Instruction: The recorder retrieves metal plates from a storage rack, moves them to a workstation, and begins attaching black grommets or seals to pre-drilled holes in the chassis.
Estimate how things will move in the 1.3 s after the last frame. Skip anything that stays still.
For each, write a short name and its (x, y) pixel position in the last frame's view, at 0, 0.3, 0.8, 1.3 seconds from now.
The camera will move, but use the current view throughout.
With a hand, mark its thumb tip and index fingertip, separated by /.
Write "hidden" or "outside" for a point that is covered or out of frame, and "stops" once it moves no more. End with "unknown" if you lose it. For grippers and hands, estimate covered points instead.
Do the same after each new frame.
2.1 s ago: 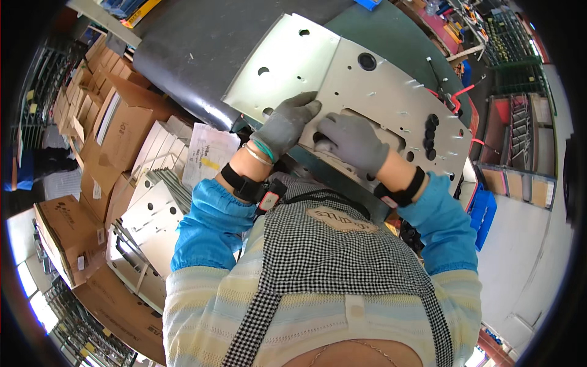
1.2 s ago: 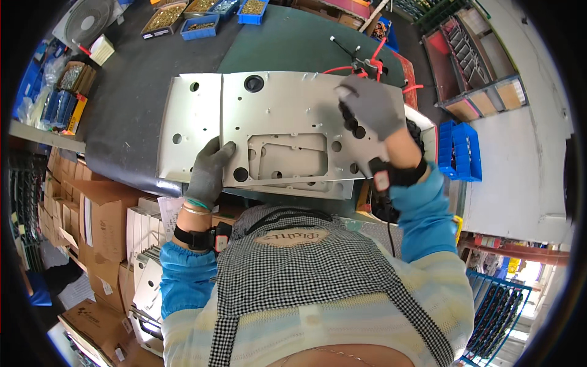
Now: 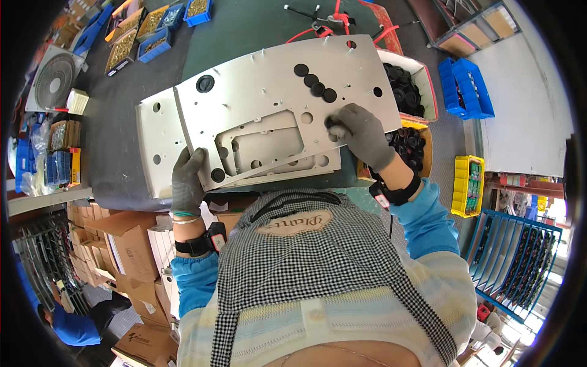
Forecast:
small black rubber grommet: (330, 122) (330, 125) (333, 137) (332, 135)
right hand: (335, 131)/(337, 119) (333, 123)/(335, 114) (337, 132)/(338, 127) (328, 141)/(334, 128)

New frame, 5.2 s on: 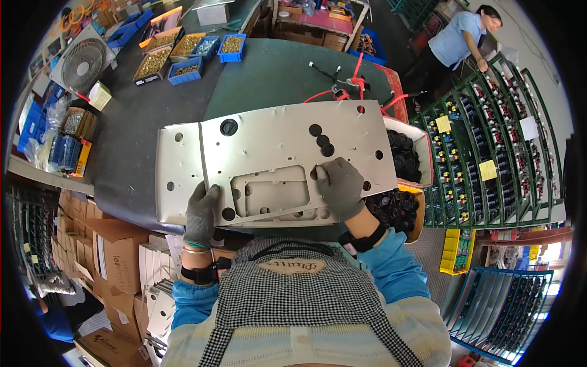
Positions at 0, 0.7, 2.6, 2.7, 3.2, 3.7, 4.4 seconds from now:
metal chassis plate with holes: (289, 152) (286, 142) (293, 99) (295, 102) (303, 96) (308, 96) (319, 99)
small black rubber grommet: (316, 173) (312, 163) (344, 118) stops
small black rubber grommet: (327, 150) (327, 150) (353, 131) (353, 134) (354, 133) (360, 141) (360, 141)
small black rubber grommet: (323, 140) (323, 140) (323, 140) (323, 140) (323, 140) (323, 140) (349, 84)
left hand: (215, 189)/(221, 182) (214, 177)/(220, 174) (227, 124)/(230, 123) (228, 124)/(231, 124) (241, 115)/(245, 115) (253, 112)/(254, 112) (264, 115)/(266, 114)
right hand: (321, 171)/(324, 170) (316, 164)/(320, 155) (361, 117)/(365, 112) (361, 118)/(366, 114) (367, 119)/(365, 109) (371, 114)/(370, 108) (342, 89)/(344, 86)

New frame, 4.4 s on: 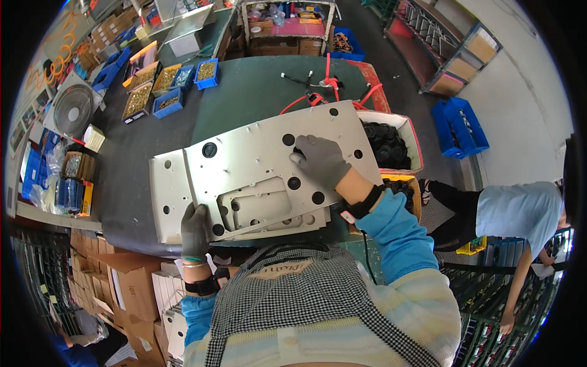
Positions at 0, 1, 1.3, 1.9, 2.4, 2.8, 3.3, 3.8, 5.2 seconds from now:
metal chassis plate with holes: (271, 165) (271, 174) (272, 175) (272, 179) (273, 177) (271, 180) (270, 181) (268, 181) (109, 180)
small black rubber grommet: (298, 150) (355, 159) (357, 161) (361, 165) (360, 169) (360, 173) (360, 173) (360, 173) hidden
small black rubber grommet: (288, 139) (288, 139) (288, 139) (288, 139) (309, 141) (338, 117) (339, 123) (336, 122) hidden
left hand: (202, 207)/(208, 202) (201, 217)/(208, 212) (203, 218)/(210, 211) (205, 223)/(212, 217) (216, 220)/(218, 222) (204, 226)/(208, 219) (204, 227)/(209, 222) (201, 226)/(205, 219) (122, 242)/(118, 236)
right hand: (296, 151)/(302, 144) (360, 165)/(362, 156) (364, 169)/(364, 153) (361, 168)/(358, 151) (304, 159)/(303, 150) (335, 119)/(337, 116) (338, 122)/(339, 121) (336, 128)/(337, 117) (408, 170)/(405, 162)

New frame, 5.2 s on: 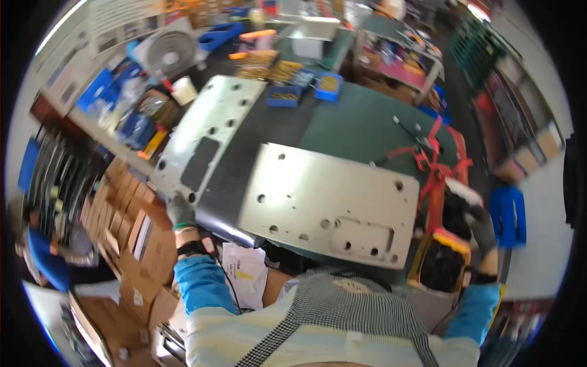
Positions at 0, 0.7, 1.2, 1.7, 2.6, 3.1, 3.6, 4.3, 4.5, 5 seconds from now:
metal chassis plate with holes: (204, 133) (212, 142) stops
metal chassis plate with holes: (328, 202) (327, 204) (325, 177) (495, 115) (359, 202) (359, 204) (352, 198) (355, 197) (357, 183) (360, 173)
large black rubber grommet: hidden hidden hidden hidden hidden hidden (332, 176) (314, 168) (323, 165) (321, 163)
left hand: (185, 192)/(183, 185) (234, 200)/(236, 206) (189, 155)/(232, 148) (353, 204)/(357, 197) (280, 191)/(289, 190) (287, 226)/(291, 216) (286, 221)/(295, 214) (304, 219)/(301, 211) (308, 215)/(308, 205) (308, 212)/(308, 202)
right hand: (469, 224)/(469, 218) (428, 256)/(433, 247) (365, 261)/(355, 243) (510, 211)/(513, 201) (455, 219)/(459, 219) (463, 222)/(465, 217) (339, 168)/(334, 162) (320, 167)/(324, 161) (328, 161)/(329, 153) (328, 159)/(326, 149)

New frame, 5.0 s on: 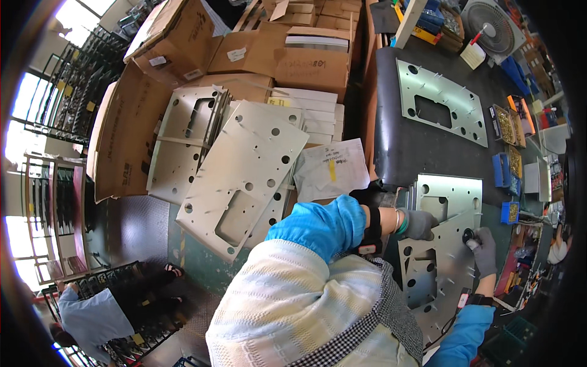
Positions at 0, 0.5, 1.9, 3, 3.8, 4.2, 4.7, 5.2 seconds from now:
metal chassis plate with holes: (447, 261) (444, 266) (435, 290) (442, 284) (447, 284) (446, 284) (446, 283) (452, 285)
small black rubber grommet: hidden hidden hidden hidden (432, 269) (426, 264) stops
left hand: (429, 237)/(433, 231) (427, 238)/(431, 229) (432, 232)/(431, 229) (431, 236)/(430, 232) (438, 240)/(434, 238) (436, 238)/(433, 239) (434, 237)/(434, 237) (440, 238)/(435, 243)
right hand: (470, 240)/(476, 235) (471, 239)/(473, 234) (368, 353)/(375, 357) (447, 312)/(456, 308) (416, 260)/(420, 257) (407, 255)/(412, 256) stops

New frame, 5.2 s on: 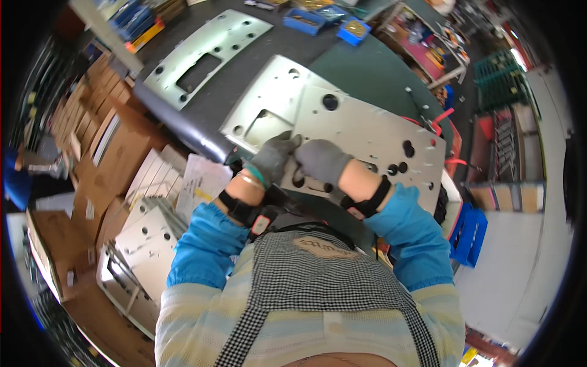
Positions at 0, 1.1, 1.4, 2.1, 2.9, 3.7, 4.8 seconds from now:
metal chassis plate with holes: (365, 142) (353, 143) (367, 152) (371, 145) (367, 144) stops
small black rubber grommet: (298, 180) (320, 178) stops
small black rubber grommet: (393, 170) (389, 168) (389, 167) (380, 173) (379, 171) stops
small black rubber grommet: (403, 167) (403, 167) (403, 167) (403, 167) hidden hidden (393, 193)
left hand: (301, 135)/(307, 141) (301, 143)/(309, 141) (305, 154)/(312, 153) (309, 132)/(313, 134) (300, 132)/(304, 129) (295, 130)/(301, 127) (293, 132)/(299, 128)
right hand: (303, 174)/(305, 169) (359, 161)/(360, 150) (394, 171)/(396, 163) (385, 173)/(387, 173) (384, 173)/(390, 166) (382, 169)/(389, 166) (395, 190)/(396, 185)

